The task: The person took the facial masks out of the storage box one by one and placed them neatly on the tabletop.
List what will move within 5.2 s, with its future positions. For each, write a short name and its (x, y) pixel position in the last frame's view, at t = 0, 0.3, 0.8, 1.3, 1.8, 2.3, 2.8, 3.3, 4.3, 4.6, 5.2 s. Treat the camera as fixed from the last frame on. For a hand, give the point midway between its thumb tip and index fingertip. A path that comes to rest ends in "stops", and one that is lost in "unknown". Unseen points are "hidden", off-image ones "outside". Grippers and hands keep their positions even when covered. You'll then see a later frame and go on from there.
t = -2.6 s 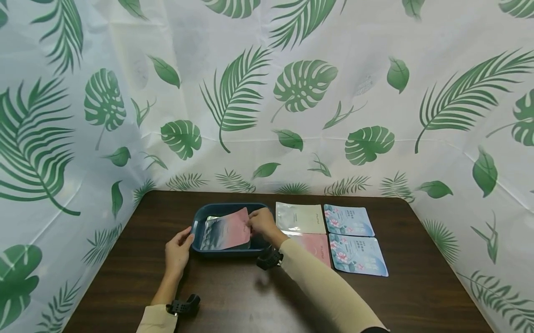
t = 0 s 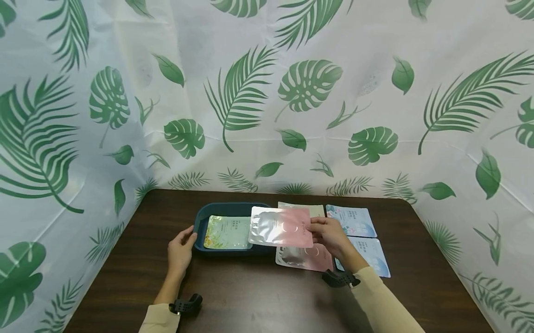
pink and silver facial mask packet: (280, 227) (293, 236) (306, 252) (310, 271) (312, 279) (313, 283) (313, 284) stops
right hand: (314, 223) (326, 231) (339, 249) (342, 268) (343, 275) (347, 282) (348, 282) (353, 262) (334, 222) (328, 214) (306, 206)

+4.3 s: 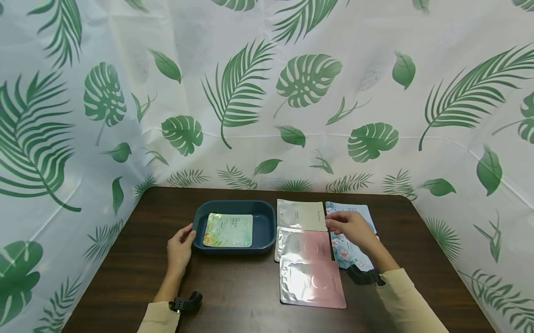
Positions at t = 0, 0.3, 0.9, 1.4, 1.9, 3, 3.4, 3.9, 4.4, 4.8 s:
right hand: (334, 219) (327, 212) (305, 203) (281, 204) (265, 210) (256, 227) (256, 222) (250, 228) (249, 226) (249, 223)

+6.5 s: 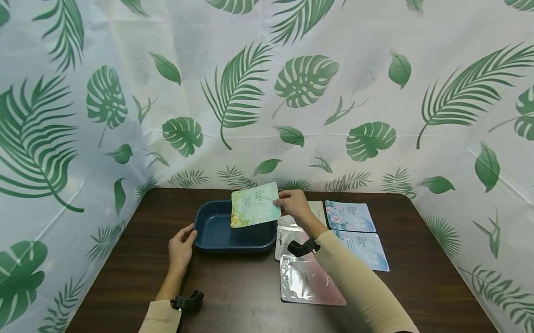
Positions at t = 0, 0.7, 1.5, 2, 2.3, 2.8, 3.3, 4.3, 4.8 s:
green floral facial mask packet: (255, 205) (270, 203) (293, 204) (308, 207) (317, 212) (329, 220) (341, 231) (363, 270) (364, 276)
right hand: (282, 199) (298, 198) (324, 201) (339, 204) (348, 208) (360, 217) (373, 230) (392, 269) (393, 276)

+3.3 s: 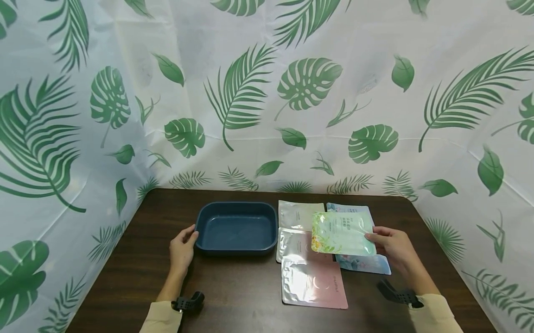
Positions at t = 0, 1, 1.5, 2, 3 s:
green floral facial mask packet: (343, 233) (365, 273) (366, 279) (366, 287) hidden
right hand: (375, 232) (394, 272) (394, 279) (394, 286) unknown

